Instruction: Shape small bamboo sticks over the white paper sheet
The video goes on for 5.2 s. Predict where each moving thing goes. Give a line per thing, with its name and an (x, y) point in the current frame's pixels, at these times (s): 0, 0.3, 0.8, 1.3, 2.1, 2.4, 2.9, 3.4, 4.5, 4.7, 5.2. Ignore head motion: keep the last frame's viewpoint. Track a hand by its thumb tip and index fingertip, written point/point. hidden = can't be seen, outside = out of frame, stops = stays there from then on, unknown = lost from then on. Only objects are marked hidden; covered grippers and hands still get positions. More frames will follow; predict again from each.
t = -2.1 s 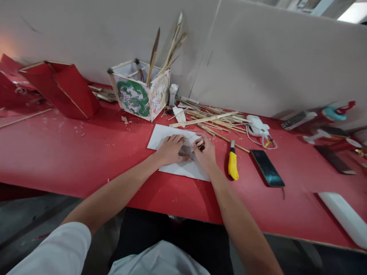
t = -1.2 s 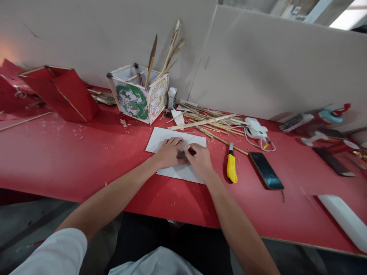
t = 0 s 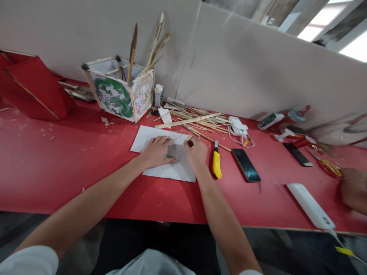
short flat bamboo stick: (188, 141) (173, 144) (179, 143) (188, 139) (179, 147) (178, 153) (185, 136) (182, 140) (173, 151) (190, 138) (191, 136)
right hand: (185, 142)/(184, 145) (171, 148)/(171, 151) (179, 145)/(179, 148) (185, 141)/(185, 143) (179, 146)/(177, 146) (178, 150)/(177, 151) (185, 142)/(182, 144) (183, 143)/(180, 145) (173, 152)/(173, 154) (188, 140)/(185, 142) (189, 137)/(189, 139)

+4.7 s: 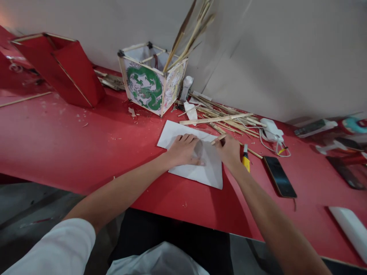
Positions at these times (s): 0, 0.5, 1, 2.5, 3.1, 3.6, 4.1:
short flat bamboo stick: (218, 139) (220, 136) (213, 138) (199, 146) (197, 146) (206, 143) (209, 140)
right hand: (216, 141)/(213, 143) (218, 137)/(216, 139) (212, 139)/(210, 141) (198, 147)/(196, 150) (195, 148)/(194, 151) (205, 143)/(204, 143) (209, 141)/(208, 141)

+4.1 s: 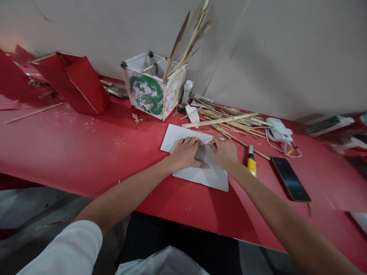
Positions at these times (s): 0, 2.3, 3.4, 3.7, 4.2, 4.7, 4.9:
short flat bamboo stick: (212, 143) (205, 151) (221, 150) (216, 152) stops
left hand: (207, 164)/(202, 144) (208, 165)/(203, 144) (213, 155)/(214, 153) (213, 155)/(214, 153) (212, 153)/(208, 157) (214, 156)/(209, 158) (215, 157)/(211, 157)
right hand: (212, 143)/(211, 143) (200, 152)/(202, 156) (226, 144)/(226, 154) (222, 147)/(222, 154) (221, 147)/(222, 155) stops

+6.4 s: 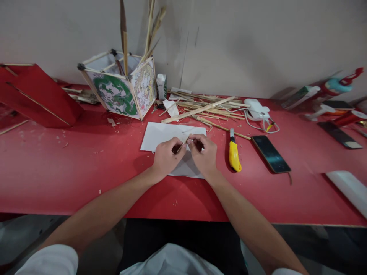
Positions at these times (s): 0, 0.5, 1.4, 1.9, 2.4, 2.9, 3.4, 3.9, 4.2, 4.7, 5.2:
short flat bamboo stick: (184, 143) (188, 141) (196, 137) (191, 140) (192, 139) (203, 137) (195, 137) (190, 138) stops
left hand: (186, 145)/(182, 150) (186, 144)/(183, 151) (183, 140)/(182, 145) (188, 144)/(185, 149) (187, 144)/(186, 152) (192, 147)/(187, 152) (191, 147)/(188, 151) (167, 129)/(164, 120) (208, 131)/(206, 110) (186, 114)/(184, 95) (164, 109)/(163, 98)
right hand: (189, 141)/(188, 140) (202, 133)/(203, 136) (200, 132)/(199, 136) (192, 137)/(190, 140) (191, 137)/(191, 141) (203, 133)/(203, 136) (194, 138)/(192, 138) (196, 136)/(198, 127) (208, 112)/(183, 109) (229, 91)/(191, 89) (202, 125)/(195, 123)

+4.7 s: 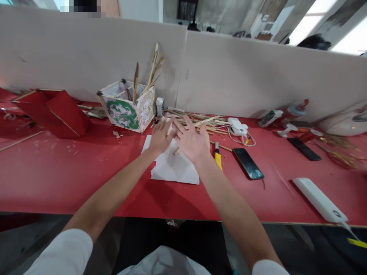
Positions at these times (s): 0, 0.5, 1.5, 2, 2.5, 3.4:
short flat bamboo stick: (177, 151) (177, 151) (177, 151) (174, 144) (172, 150) (174, 158)
left hand: (177, 131)/(176, 117) (161, 126)/(161, 118) (175, 154)/(174, 152) (176, 156)/(175, 152) (174, 151)/(175, 153) (177, 153)/(176, 157)
right hand: (204, 118)/(181, 114) (190, 139)/(185, 137) (188, 151)/(184, 138) (186, 149)/(186, 135) (182, 154)/(188, 134) (182, 150)/(184, 139)

